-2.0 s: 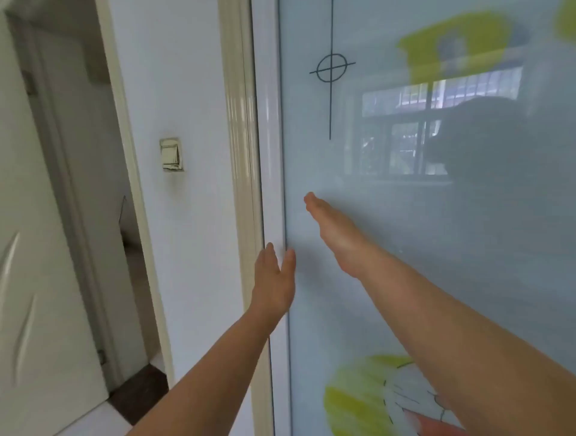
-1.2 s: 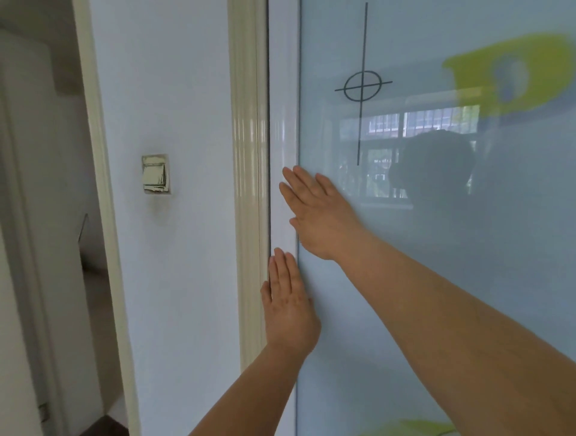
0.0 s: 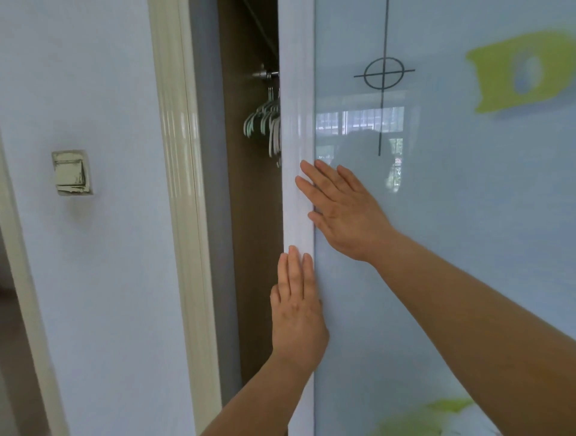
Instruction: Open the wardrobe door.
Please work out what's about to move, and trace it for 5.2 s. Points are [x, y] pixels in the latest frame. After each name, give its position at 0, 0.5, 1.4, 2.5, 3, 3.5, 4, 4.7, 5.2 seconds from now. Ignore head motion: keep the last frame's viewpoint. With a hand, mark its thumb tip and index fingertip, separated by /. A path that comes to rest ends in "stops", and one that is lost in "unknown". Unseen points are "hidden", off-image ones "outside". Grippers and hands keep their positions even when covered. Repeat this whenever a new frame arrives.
light blue sliding wardrobe door: [436, 216] [461, 221] [452, 227] outside outside outside outside outside outside
left hand: [317, 309]/[298, 254] [327, 289]/[316, 239] [325, 267]/[314, 221] [411, 284]/[408, 230] [537, 296]/[557, 240] outside outside outside outside
right hand: [310, 209]/[302, 179] [324, 209]/[319, 182] [320, 189]/[318, 148] [420, 191]/[417, 146] [562, 189]/[553, 143] outside outside outside outside

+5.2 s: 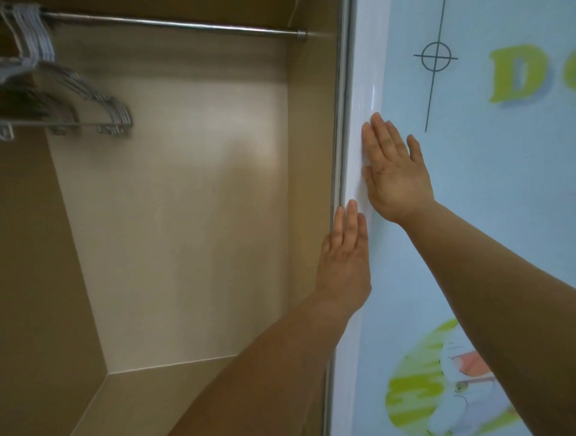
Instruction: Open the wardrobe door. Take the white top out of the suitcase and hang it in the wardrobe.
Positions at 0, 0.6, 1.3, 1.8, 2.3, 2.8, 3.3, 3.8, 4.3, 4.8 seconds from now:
light blue sliding wardrobe door: [468, 202] [364, 288] hidden hidden hidden hidden hidden hidden hidden hidden
left hand: [352, 265]/[360, 210] [151, 368]/[130, 325] unknown
right hand: [369, 164]/[369, 127] [216, 250]/[216, 241] outside unknown

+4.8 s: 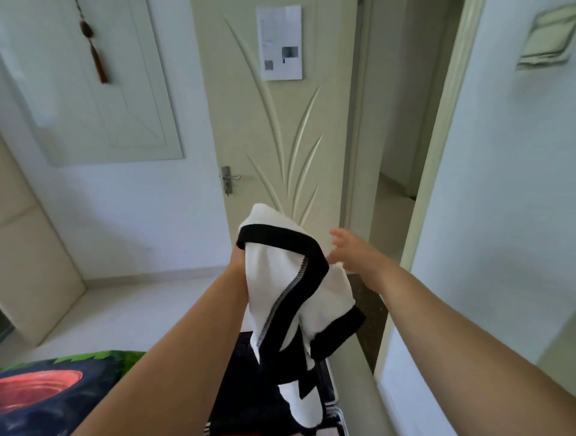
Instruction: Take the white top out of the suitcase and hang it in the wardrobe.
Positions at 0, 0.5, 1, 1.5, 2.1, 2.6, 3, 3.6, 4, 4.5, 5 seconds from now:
white top with black trim: [285, 327] [305, 326] [338, 327] [368, 363] outside hidden hidden hidden hidden hidden hidden
right hand: [323, 257]/[326, 232] [317, 237]/[323, 246] [323, 270]/[322, 259] [412, 268]/[415, 281] outside unknown

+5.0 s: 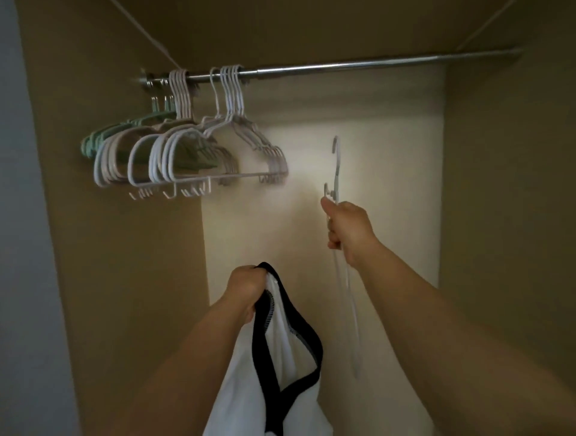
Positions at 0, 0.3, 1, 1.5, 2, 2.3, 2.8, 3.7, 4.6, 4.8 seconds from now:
white top with black trim: [268, 369] outside outside outside outside outside outside outside outside outside
white clothes hanger: [342, 252] [408, 321] outside outside [398, 416] [417, 404] [420, 384] [353, 369] [244, 370] [250, 386]
left hand: [260, 279]/[269, 281] [283, 306]/[287, 315] [262, 403]/outside [326, 382]/[289, 330] [163, 349]/[173, 333] [314, 391]/[283, 342] [225, 347]/[240, 336] [352, 316]/[336, 338] [235, 329]/[230, 348] [238, 349]/[221, 376]
right hand: [321, 202]/[330, 215] [386, 256]/[403, 286] [441, 393]/[446, 409] [341, 387]/[352, 404] [369, 351]/[413, 362] [395, 326]/[430, 351] [392, 335]/[421, 351] [368, 395]/[387, 411] [373, 402]/[366, 399] [387, 362]/[375, 360]

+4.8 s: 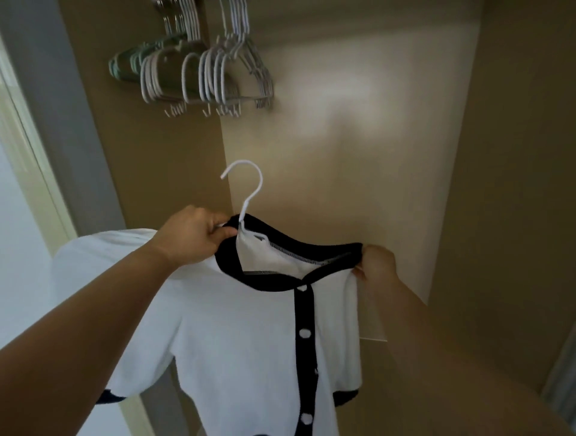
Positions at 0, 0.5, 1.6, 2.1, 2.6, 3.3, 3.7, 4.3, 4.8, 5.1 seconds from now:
white top with black trim: [243, 328] [264, 304] [317, 306] [313, 317] [312, 309] [327, 286] [392, 285] [395, 234] [380, 142] [366, 135]
white clothes hanger: [243, 252] [243, 238] [319, 226] [297, 242] [301, 233] [298, 204] [336, 198] [368, 123] [355, 8] [354, 19]
left hand: [233, 225]/[220, 239] [227, 212]/[218, 227] [192, 218]/[196, 235] [256, 215]/[258, 225] [252, 214]/[250, 223] [257, 184]/[252, 191] [350, 155]/[344, 156] [371, 101]/[356, 97] [324, 47]/[308, 23] [305, 61]/[292, 37]
right hand: [358, 255]/[348, 253] [337, 211]/[336, 221] [356, 210]/[381, 224] [333, 225]/[355, 237] [356, 214]/[382, 243] [385, 211]/[391, 216] [415, 201]/[432, 208] [436, 106]/[436, 126] outside outside

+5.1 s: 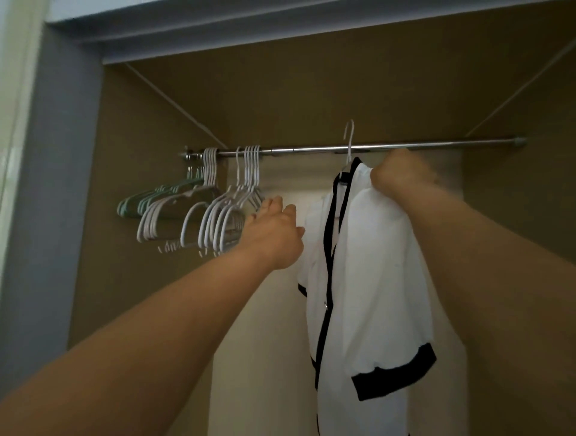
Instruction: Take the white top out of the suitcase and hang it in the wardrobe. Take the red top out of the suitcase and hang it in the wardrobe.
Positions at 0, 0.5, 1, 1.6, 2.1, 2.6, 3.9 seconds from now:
white top with black trim: [364, 297] [372, 304] [346, 316] hidden hidden hidden hidden
white clothes hanger: [348, 193] [348, 211] [325, 220] hidden hidden hidden hidden
left hand: [300, 224]/[291, 201] [279, 230]/[270, 203] [198, 279]/[201, 244] outside unknown
right hand: [376, 165]/[387, 166] [377, 194]/[381, 196] [223, 221]/[219, 251] outside unknown

